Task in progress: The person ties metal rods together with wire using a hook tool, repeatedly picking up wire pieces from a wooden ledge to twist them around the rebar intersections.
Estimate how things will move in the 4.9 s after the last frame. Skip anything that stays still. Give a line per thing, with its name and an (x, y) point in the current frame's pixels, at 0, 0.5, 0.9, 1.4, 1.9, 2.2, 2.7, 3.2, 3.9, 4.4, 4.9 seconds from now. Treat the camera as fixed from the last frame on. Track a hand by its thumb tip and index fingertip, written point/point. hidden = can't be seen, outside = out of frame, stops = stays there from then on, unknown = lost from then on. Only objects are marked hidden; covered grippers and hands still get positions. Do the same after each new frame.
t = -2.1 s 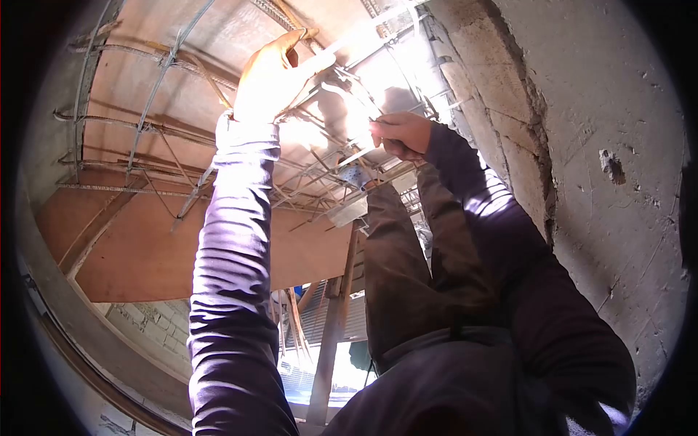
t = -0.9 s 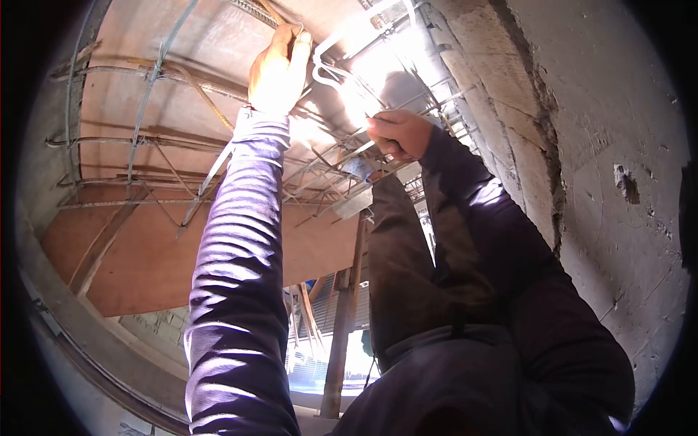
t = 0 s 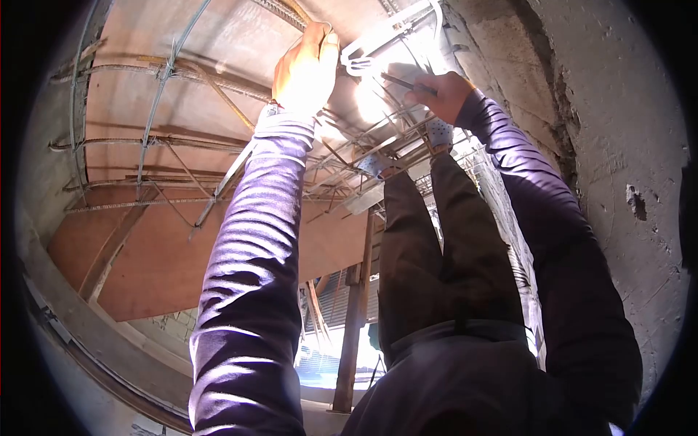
metal rebar tying hook: (397, 81) (398, 137) (409, 160) (446, 180) hidden hidden (572, 237) (448, 74) hidden hidden hidden
left hand: (333, 38)/(327, 38) (373, 75)/(331, 34) (376, 66)/(332, 38) (364, 61)/(282, 9) (315, 330)/(292, 314) (334, 331)/(320, 321) (263, 357)/(259, 343) outside (204, 408)/(192, 412) (204, 403)/(196, 409) (205, 405)/(200, 412)
right hand: (409, 97)/(411, 86) (419, 149)/(428, 142) (421, 171)/(431, 171) (456, 204)/(469, 206) unknown

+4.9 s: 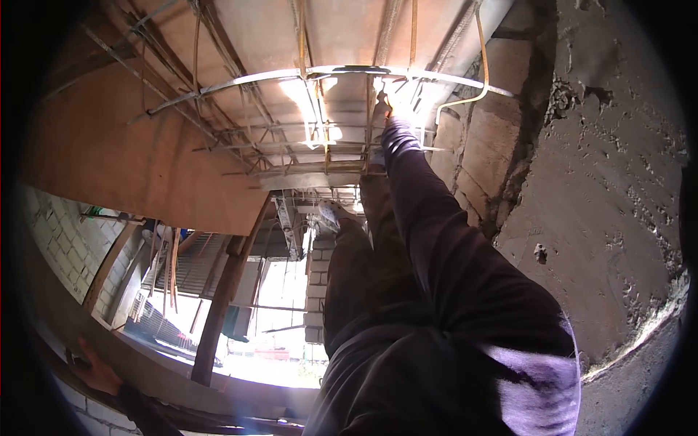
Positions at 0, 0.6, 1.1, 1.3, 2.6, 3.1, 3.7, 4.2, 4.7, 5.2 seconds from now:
right hand: (389, 105)/(386, 110) (387, 106)/(389, 109) (382, 109)/(384, 113) (372, 95)/(372, 100) (404, 252)/(401, 248) outside outside outside outside outside

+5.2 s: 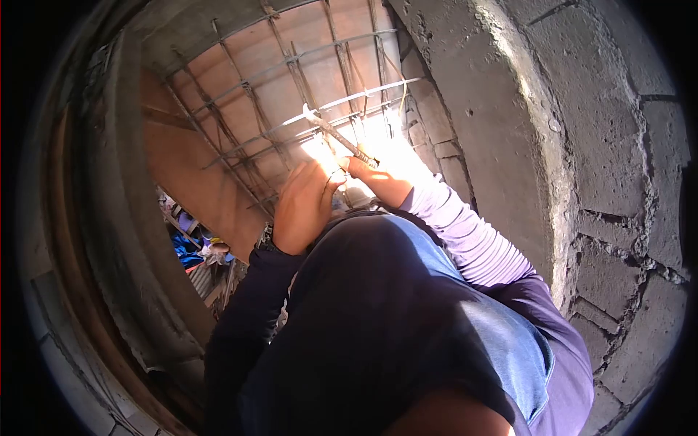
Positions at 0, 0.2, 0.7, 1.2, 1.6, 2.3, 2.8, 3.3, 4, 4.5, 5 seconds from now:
metal rebar tying hook: (344, 141) (353, 140) (377, 134) (377, 127) (377, 123) (374, 120) (375, 121) (374, 119) (382, 119) (382, 124) (380, 125)
short piece of tie wire: (330, 178) (346, 173) (366, 148) hidden hidden (360, 116) (363, 121) stops
left hand: (338, 178)/(335, 170) (347, 179)/(347, 183) (362, 157)/(364, 159) (351, 134)/(354, 141) (350, 127)/(353, 130) (353, 116)/(355, 120) (361, 118)/(364, 121) stops
right hand: (349, 165)/(353, 167) (359, 165)/(363, 181) (379, 139)/(381, 148) (371, 126)/(373, 134) (366, 123)/(368, 126) (364, 120)/(366, 124) (364, 121)/(366, 126) (364, 119)/(366, 123) (379, 121)/(382, 118) (383, 126)/(380, 130) (382, 124)/(377, 130)

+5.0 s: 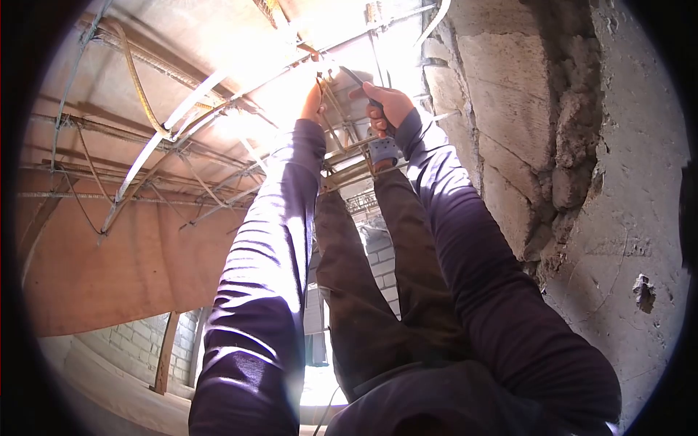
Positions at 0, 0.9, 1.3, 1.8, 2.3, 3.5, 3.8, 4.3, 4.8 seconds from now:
metal rebar tying hook: (361, 86) (346, 91) (360, 80) (367, 82) (358, 85) (354, 76) (352, 69) (360, 80) (352, 71)
short piece of tie wire: (325, 68) (324, 69) (327, 69) (325, 70) (318, 60) (312, 59) (312, 61) (318, 63) hidden
left hand: (314, 78)/(323, 81) (317, 80)/(327, 82) (317, 77)/(330, 73) (318, 81)/(327, 76) (318, 69)/(326, 71) (331, 81)/(340, 87) (328, 72)/(332, 77) (333, 75)/(339, 79) (320, 68)/(337, 66)
right hand: (366, 84)/(353, 95) (341, 97)/(349, 102) (357, 78)/(347, 89) (364, 79)/(352, 86) (366, 90)/(351, 91) (349, 73)/(347, 66) (356, 71)/(356, 71) (367, 88)/(364, 76) (359, 79)/(364, 66)

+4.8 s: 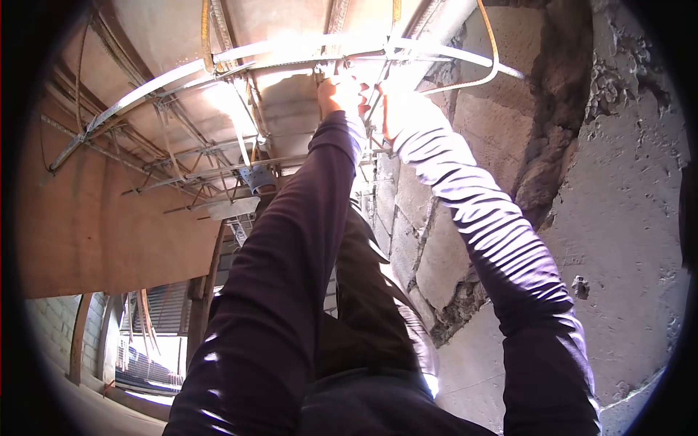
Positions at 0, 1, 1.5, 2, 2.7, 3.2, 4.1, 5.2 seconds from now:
metal rebar tying hook: (378, 90) (392, 99) (394, 100) (373, 99) (390, 103) (396, 111) hidden hidden
left hand: (342, 75)/(356, 79) (343, 76)/(348, 74) (335, 84)/(338, 86) (338, 83)/(343, 83) (347, 90)/(348, 92) (335, 85)/(336, 89) (340, 88)/(344, 89) (304, 295)/(295, 280)
right hand: (384, 100)/(388, 90) (385, 106)/(399, 112) (392, 103)/(408, 103) (374, 103)/(393, 105) (394, 105)/(392, 107) (391, 120)/(404, 116) (379, 111)/(394, 104) (370, 115)/(371, 126)

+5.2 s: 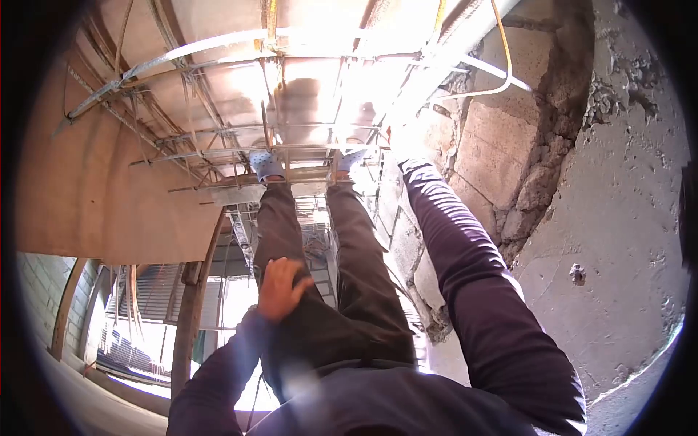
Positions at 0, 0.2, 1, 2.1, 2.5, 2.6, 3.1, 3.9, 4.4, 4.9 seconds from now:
metal rebar tying hook: hidden (393, 130) (416, 99) (416, 105) (413, 98) (409, 95) hidden hidden (394, 122) (395, 118)
left hand: (312, 277)/(304, 262) (315, 290)/(305, 271) (311, 288)/(304, 273) (312, 287)/(305, 275) (308, 287)/(301, 274) (306, 286)/(300, 273) (300, 285)/(294, 270) (287, 279)/(283, 263) (298, 282)/(294, 268) (328, 277)/(321, 266)
right hand: (390, 113)/(390, 123) (399, 111)/(401, 122) (419, 91)/(413, 104) (409, 99)/(414, 113) (409, 99)/(418, 95) (408, 94)/(412, 104) (388, 87)/(394, 113) (342, 109)/(348, 126) (387, 114)/(392, 129) (400, 120)/(399, 130)

